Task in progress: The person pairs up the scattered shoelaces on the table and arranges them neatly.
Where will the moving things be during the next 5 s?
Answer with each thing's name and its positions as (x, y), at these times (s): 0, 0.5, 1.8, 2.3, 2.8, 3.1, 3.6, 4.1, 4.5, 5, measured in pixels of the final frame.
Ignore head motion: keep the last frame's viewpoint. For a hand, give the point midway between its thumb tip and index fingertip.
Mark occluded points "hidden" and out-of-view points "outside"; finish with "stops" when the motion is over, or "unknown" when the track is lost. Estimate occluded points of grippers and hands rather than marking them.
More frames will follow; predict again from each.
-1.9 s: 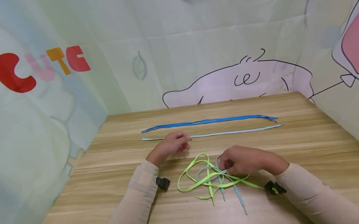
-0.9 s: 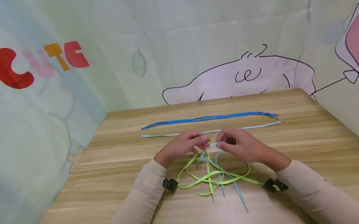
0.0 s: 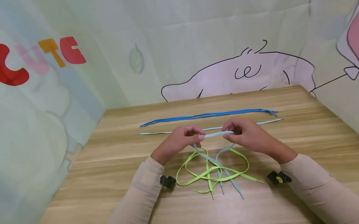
light blue shoelace: (215, 134) (216, 128) (213, 117) (215, 116) (215, 115) (215, 115) (214, 112) stops
left hand: (198, 136) (193, 134) (175, 120) (174, 121) (172, 120) (170, 118) (168, 118) (167, 117) (165, 118) (163, 119)
right hand: (216, 134) (223, 126) (234, 116) (238, 113) (237, 114) (238, 114) (239, 111) stops

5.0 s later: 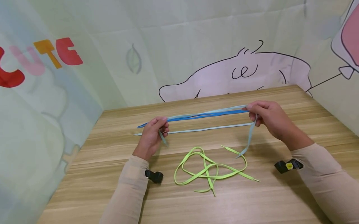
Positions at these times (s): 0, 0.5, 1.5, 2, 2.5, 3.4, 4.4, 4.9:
light blue shoelace: (212, 111) (212, 112) (209, 111) (209, 111) (207, 111) (209, 117) (209, 126) (208, 126)
left hand: (161, 120) (160, 119) (152, 115) (147, 114) (146, 115) (145, 119) (144, 121) (145, 125)
right hand: (238, 110) (240, 107) (249, 103) (254, 102) (259, 106) (262, 113) (261, 115) (261, 117)

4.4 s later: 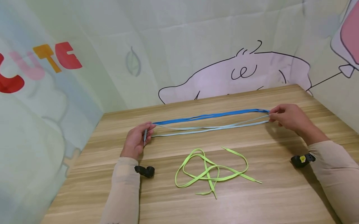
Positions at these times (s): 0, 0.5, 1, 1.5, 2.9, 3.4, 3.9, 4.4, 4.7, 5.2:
left hand: (144, 123) (145, 127) (142, 127) (139, 124) (149, 126) (158, 128) (170, 131) (176, 134) (180, 136) (186, 142)
right hand: (261, 115) (261, 117) (263, 116) (263, 115) (252, 119) (242, 124) (230, 134) (221, 145) (217, 149) (212, 160)

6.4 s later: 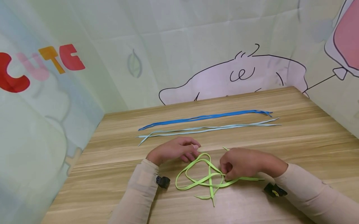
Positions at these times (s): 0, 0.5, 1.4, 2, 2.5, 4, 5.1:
neon green shoelace: (179, 188) (179, 188) (197, 175) (200, 149) (197, 131) (197, 125) (197, 119)
left hand: (192, 147) (192, 147) (200, 150) (194, 152) (185, 135) (173, 126) (166, 121)
right hand: (220, 176) (215, 171) (213, 140) (221, 129) (228, 121) (229, 123) (241, 116)

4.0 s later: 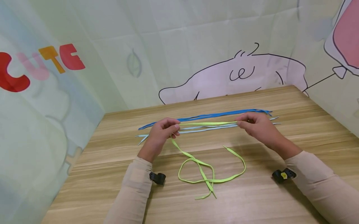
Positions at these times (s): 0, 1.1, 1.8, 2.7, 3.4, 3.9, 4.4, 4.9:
neon green shoelace: (196, 124) (197, 118) (198, 117) (201, 121) (205, 125) (205, 129) (206, 133) (206, 138)
left hand: (173, 125) (166, 120) (160, 118) (156, 123) (153, 125) (152, 129) (151, 131) (152, 132)
right hand: (228, 122) (241, 115) (243, 115) (252, 114) (256, 119) (258, 122) (259, 123) (260, 125)

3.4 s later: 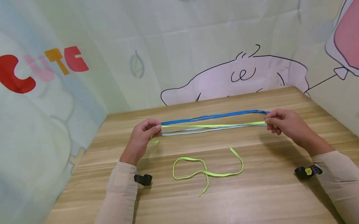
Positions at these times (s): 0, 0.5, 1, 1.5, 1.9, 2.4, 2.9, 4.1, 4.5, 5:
neon green shoelace: (206, 126) (206, 130) (207, 134) (208, 139) (209, 138) (210, 142) (210, 139) (212, 144) stops
left hand: (155, 126) (154, 129) (153, 132) (154, 133) (153, 134) (153, 133) (151, 136) (146, 141) (146, 139) (148, 136)
right hand: (257, 120) (259, 123) (261, 124) (262, 126) (264, 127) (266, 128) (268, 129) (267, 131) (267, 127) (260, 126)

